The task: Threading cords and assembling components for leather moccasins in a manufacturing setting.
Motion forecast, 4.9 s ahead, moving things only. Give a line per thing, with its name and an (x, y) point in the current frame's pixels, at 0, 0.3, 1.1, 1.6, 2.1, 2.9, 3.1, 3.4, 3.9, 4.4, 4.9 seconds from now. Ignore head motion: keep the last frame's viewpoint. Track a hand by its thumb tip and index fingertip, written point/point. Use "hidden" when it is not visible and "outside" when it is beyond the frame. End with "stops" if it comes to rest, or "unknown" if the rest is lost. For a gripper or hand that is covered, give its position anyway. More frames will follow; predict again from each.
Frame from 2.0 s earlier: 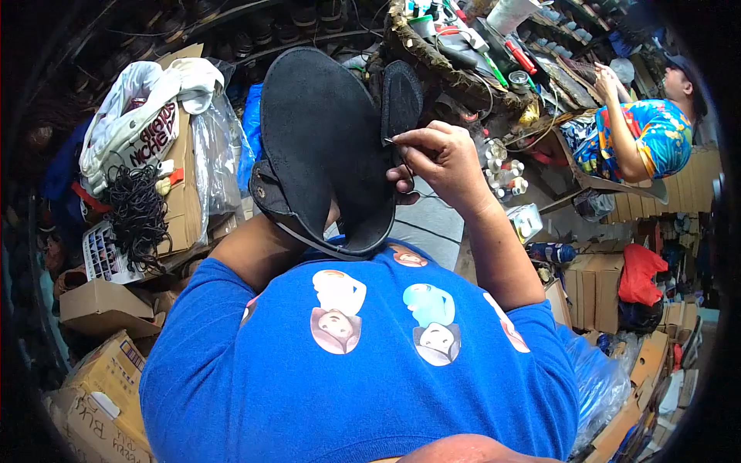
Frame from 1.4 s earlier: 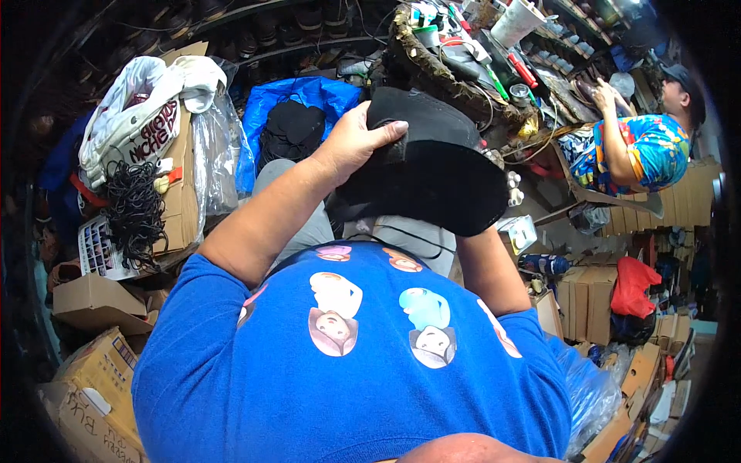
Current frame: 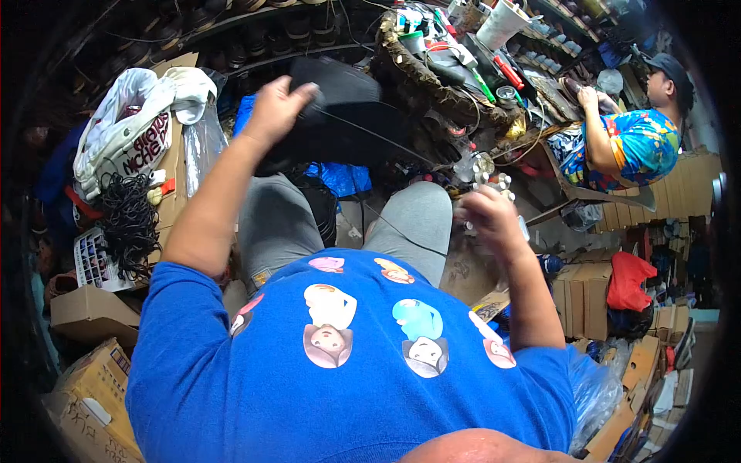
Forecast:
black leather moccasin upper: (336, 116) (291, 98) (420, 191) (333, 176) (150, 167) (152, 142) (148, 140) (271, 158) (258, 169) (300, 176) (303, 174)
black lacing cord: (388, 141) (380, 161) (405, 202) (428, 240) (345, 147) (369, 168) (370, 180) (404, 239) (411, 239) (388, 234) (390, 232)
metal lacing needle: hidden hidden hidden hidden hidden hidden hidden hidden (429, 204) (372, 166) (356, 162)
left hand: (313, 88)/(299, 92) (279, 78)/(274, 78) (399, 170)/(403, 155) (276, 197)/(290, 127) (187, 101)/(191, 99) (186, 101)/(188, 99) (174, 107)/(175, 104) (286, 115)/(295, 114) (307, 141)/(320, 142) (342, 167)/(365, 175) (339, 162)/(365, 174)
right hand: (471, 218)/(471, 212) (517, 279)/(522, 275) (399, 182)/(400, 142) (463, 197)/(464, 190) (526, 212)/(518, 207) (566, 266)/(561, 264) (569, 278)/(565, 275) (486, 206)/(490, 190) (440, 208)/(445, 200) (395, 182)/(387, 169) (379, 177)/(369, 166)

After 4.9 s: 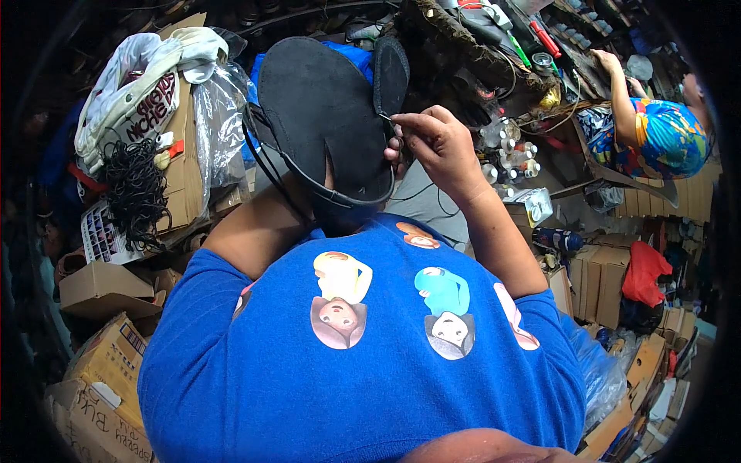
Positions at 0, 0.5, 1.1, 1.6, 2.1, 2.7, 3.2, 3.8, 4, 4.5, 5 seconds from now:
black leather moccasin upper: (328, 127) (433, 142) (408, 119) (394, 145) (320, 70) (357, 74) (380, 90) (373, 82) (382, 67) (440, 112) (440, 114)
black lacing cord: (419, 194) (428, 160) (428, 190) (422, 192) (406, 94) (422, 194) (421, 198) (425, 201) (422, 198) stops
metal lacing needle: (387, 117) hidden hidden hidden hidden (470, 138) (391, 82) (393, 86) (398, 84) hidden hidden
left hand: (368, 116)/(397, 130) (418, 91)/(417, 80) (392, 86)/(399, 92) (394, 111)/(399, 115) (306, 40)/(310, 54) (347, 70)/(347, 56) (388, 88)/(385, 68) (386, 89)/(382, 69) (386, 93)/(377, 72) (395, 115)/(406, 96) (390, 114)/(409, 99)
right hand: (411, 135)/(401, 122) (430, 135)/(428, 109) (514, 103)/(513, 88) (392, 118)/(387, 112) (470, 179)/(469, 168) (484, 150)/(482, 136) (406, 98)/(403, 89) (409, 99)/(404, 93) (411, 99)/(407, 93) (423, 120)/(419, 99) (424, 129)/(426, 104)

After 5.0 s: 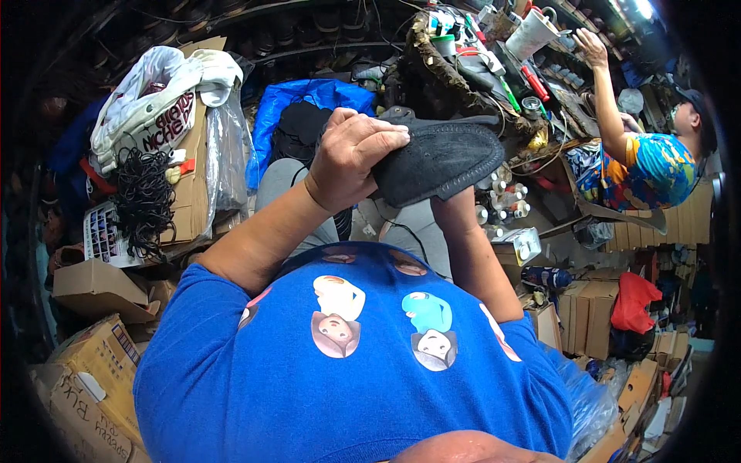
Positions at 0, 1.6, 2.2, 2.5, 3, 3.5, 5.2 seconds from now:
black leather moccasin upper: (434, 156) (369, 109) (467, 226) (467, 227) (467, 229) (468, 227) (449, 189)
black lacing cord: (411, 231) (410, 236) (441, 208) (458, 193) (447, 188) hidden hidden
left hand: (389, 155)/(407, 142) (316, 66)/(326, 64) (463, 204)/(469, 184) (442, 219)/(435, 204) (437, 200)/(421, 202) (437, 202)/(464, 198) (417, 157)/(418, 135)
right hand: (419, 169)/(423, 147) (544, 200)/(548, 196) unknown

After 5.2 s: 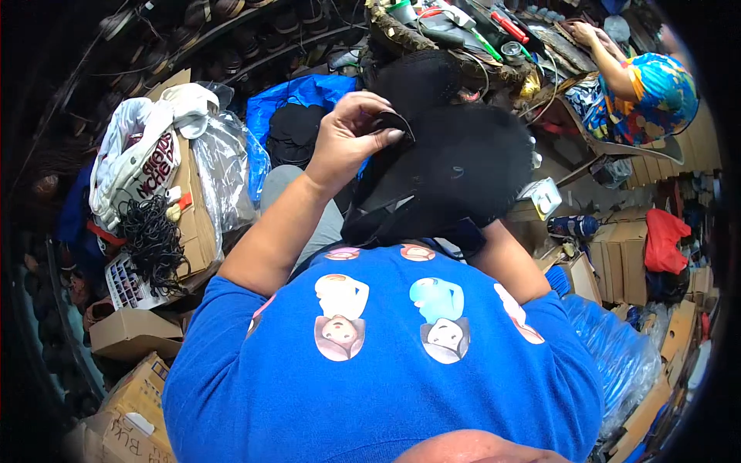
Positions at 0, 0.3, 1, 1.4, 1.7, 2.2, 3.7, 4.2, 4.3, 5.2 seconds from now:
black leather moccasin upper: (440, 162) (439, 165) (393, 161) (386, 176) (399, 186) (335, 137) (293, 48) (298, 182) (294, 186) (309, 183)
black lacing cord: hidden hidden (437, 215) (421, 225) (434, 235) (417, 146) (366, 100) (438, 201) hidden hidden
metal lacing needle: hidden hidden hidden hidden (421, 133) hidden hidden hidden (564, 203) hidden
left hand: (396, 138)/(392, 114) (396, 143)/(388, 125) (373, 127)/(370, 124) (381, 139)/(380, 139) (405, 148)/(398, 145) (317, 115)/(317, 108) (273, 70)/(265, 76) (294, 184)/(288, 169) (302, 196)/(297, 182) (286, 185)/(274, 182)
right hand: (425, 150)/(406, 144) (449, 155)/(427, 145) (470, 136)/(466, 106) (400, 142)/(402, 133) (426, 116)/(421, 123) (514, 220)/(516, 209) (440, 150)/(443, 164) (583, 218)/(586, 224) (564, 214)/(568, 213) (361, 255)/(354, 257)

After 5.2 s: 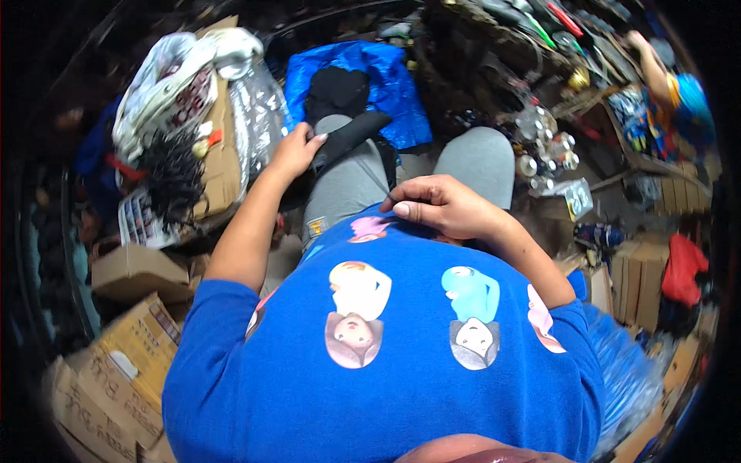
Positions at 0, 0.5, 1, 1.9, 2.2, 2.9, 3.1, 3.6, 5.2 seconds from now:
black leather moccasin upper: (345, 139) (357, 138) (392, 197) hidden hidden hidden hidden hidden hidden
left hand: (321, 136)/(309, 134) (345, 130)/(348, 121) (385, 143)/(386, 137) (536, 383)/(541, 360) (406, 422)/(473, 395) outside (339, 278)/(342, 249) (242, 198)/(223, 182) (142, 160)/(139, 155)
right hand: (397, 209)/(387, 212) (398, 156)/(397, 166) (460, 163)/(459, 170) (493, 256)/(502, 250) (494, 242)/(498, 237) (514, 224)/(517, 221) (529, 186)/(528, 184) (436, 146)/(434, 128) (409, 133)/(411, 123)

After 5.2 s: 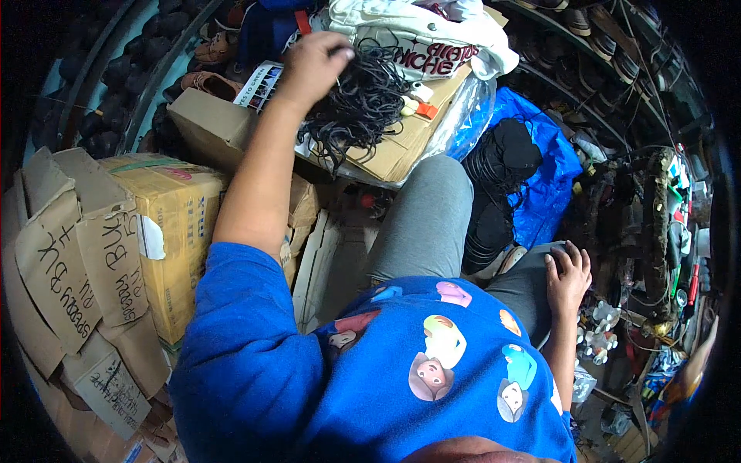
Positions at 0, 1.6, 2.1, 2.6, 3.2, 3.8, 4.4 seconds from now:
small bunch of black cords: hidden hidden hidden hidden (409, 58) (450, 42) (537, 122)
left hand: (346, 52)/(347, 45) (338, 77)/(333, 65) (326, 53)/(316, 45) (334, 45)/(344, 24) (357, 45)/(366, 32) (303, 36)/(304, 40) outside

